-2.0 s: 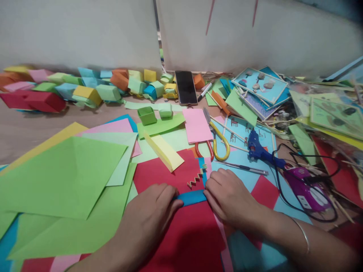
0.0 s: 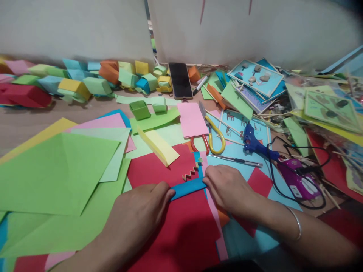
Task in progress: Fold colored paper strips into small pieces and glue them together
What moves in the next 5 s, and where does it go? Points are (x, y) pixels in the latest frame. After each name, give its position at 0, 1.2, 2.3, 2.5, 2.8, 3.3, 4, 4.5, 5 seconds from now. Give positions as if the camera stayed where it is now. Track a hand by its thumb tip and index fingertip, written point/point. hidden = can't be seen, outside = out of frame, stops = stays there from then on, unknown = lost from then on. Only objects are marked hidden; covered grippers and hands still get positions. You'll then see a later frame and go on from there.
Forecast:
blue paper strip: (186, 189) (166, 197) (168, 195) (172, 192) (172, 195) (176, 193) (179, 191) (184, 190) (187, 189)
left hand: (166, 191)/(159, 203) (171, 207)/(180, 199) (172, 208)/(184, 198) (172, 210)/(185, 193) (164, 220)/(176, 202) (158, 225)/(166, 207) (143, 201)/(152, 190) (154, 197)/(151, 207) (150, 195)/(151, 199)
right hand: (205, 177)/(208, 184) (206, 172)/(206, 178) (196, 196)/(191, 194) (198, 194)/(192, 193) (203, 196)/(195, 193) (211, 197)/(200, 193) (214, 191)/(205, 192) (206, 190)/(198, 191) (198, 201)/(182, 190)

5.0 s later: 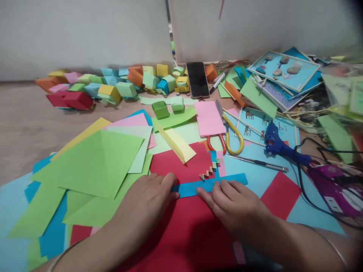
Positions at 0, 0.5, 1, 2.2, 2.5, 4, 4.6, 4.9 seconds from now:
left hand: (169, 189)/(170, 192) (165, 193)/(168, 200) (170, 218)/(178, 204) (183, 194)/(188, 193) (181, 191)/(188, 187) (181, 192)/(187, 193) (191, 195)/(187, 194) (187, 190)/(189, 195)
right hand: (214, 200)/(198, 187) (216, 205)/(204, 188) (215, 206)/(203, 188) (228, 182)/(222, 180) (225, 179)/(221, 181) (228, 180)/(222, 185) (220, 191)/(218, 192) (221, 189)/(222, 197)

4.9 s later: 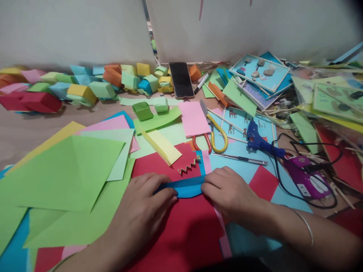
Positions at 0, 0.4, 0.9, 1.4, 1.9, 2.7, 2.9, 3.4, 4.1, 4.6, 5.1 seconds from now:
blue paper strip: (187, 187) (189, 187) (190, 187) (190, 187) (189, 187) (187, 187) (185, 188) (178, 192) stops
left hand: (172, 192)/(176, 197) (168, 193)/(170, 200) (182, 198)/(172, 201) (178, 196)/(169, 207) (178, 192)/(171, 205) (177, 193)/(171, 206) (178, 195)/(180, 198) (176, 198)/(190, 192) (175, 200)/(189, 192) (175, 200)/(189, 193) (167, 210)/(176, 200)
right hand: (207, 188)/(208, 195) (212, 184)/(216, 192) (218, 183)/(220, 193) (209, 185)/(217, 188) (210, 183)/(219, 185) (206, 180)/(221, 182) (205, 179)/(217, 179) (228, 203)/(210, 185) (222, 197)/(209, 182) (218, 201)/(205, 185) (213, 205)/(200, 191)

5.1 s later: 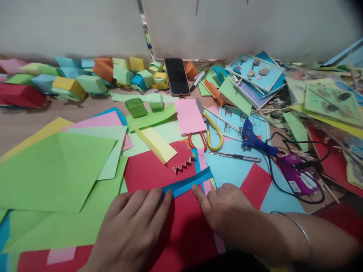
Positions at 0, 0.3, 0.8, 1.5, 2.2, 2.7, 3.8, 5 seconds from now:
blue paper strip: (173, 190) (171, 187) (174, 182) (182, 189) (178, 188) (177, 188) (171, 193) (182, 189)
left hand: (162, 208)/(171, 198) (157, 201)/(156, 210) (162, 198)/(162, 208) (170, 199)/(173, 204) (165, 196)/(161, 208) (165, 195)/(160, 205) (148, 202)/(133, 213) (156, 220)/(177, 199)
right hand: (208, 203)/(195, 189) (212, 199)/(196, 188) (225, 182)/(220, 190) (190, 193)/(198, 195) (188, 187)/(196, 187) (190, 185)/(194, 192) (188, 195)/(179, 193) (217, 194)/(216, 198)

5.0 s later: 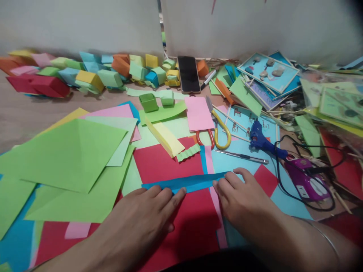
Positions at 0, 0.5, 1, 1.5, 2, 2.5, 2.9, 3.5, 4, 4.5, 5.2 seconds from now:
blue paper strip: (187, 184) (184, 184) (184, 185) (187, 187) (191, 188) (209, 161) (192, 184) (188, 187) (190, 187) (193, 182) (193, 182)
left hand: (162, 211)/(182, 193) (165, 212)/(183, 198) (135, 228)/(155, 209) (134, 229)/(143, 234) (155, 189)/(168, 188) (180, 193)/(178, 160) (170, 187)/(184, 178) (168, 182)/(171, 188) (182, 199)/(174, 196) (174, 189)/(175, 198) (168, 191)/(169, 203)
right hand: (222, 191)/(220, 195) (226, 197)/(219, 187) (232, 190)/(229, 189) (236, 192)/(236, 203) (228, 187)/(229, 195) (212, 185)/(221, 194) (211, 196)/(201, 193) (207, 186)/(207, 192) (207, 183)/(210, 192) (214, 175)/(217, 184) (212, 178)/(217, 182)

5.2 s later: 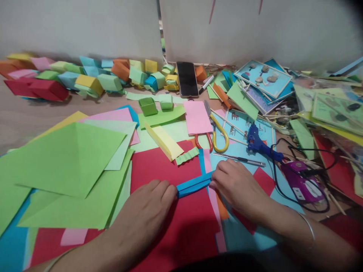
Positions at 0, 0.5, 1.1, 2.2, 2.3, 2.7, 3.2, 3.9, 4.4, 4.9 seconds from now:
blue paper strip: (192, 185) (192, 186) (189, 186) (185, 186) (185, 186) (185, 186) (185, 186) (186, 181) stops
left hand: (167, 195)/(168, 207) (176, 192)/(170, 206) (178, 195)/(190, 189) (173, 195)/(190, 188) (173, 195)/(190, 188) (174, 195)/(190, 188) (170, 195)/(190, 189) (170, 193)/(169, 201) (176, 187)/(169, 199) (176, 187)/(169, 198)
right hand: (210, 182)/(216, 185) (209, 179)/(219, 180) (208, 180)/(219, 174) (225, 194)/(212, 180) (225, 193)/(212, 179) (229, 188)/(219, 177) (209, 205)/(201, 191) (210, 188)/(201, 180) (204, 196)/(198, 190) (200, 199)/(193, 190)

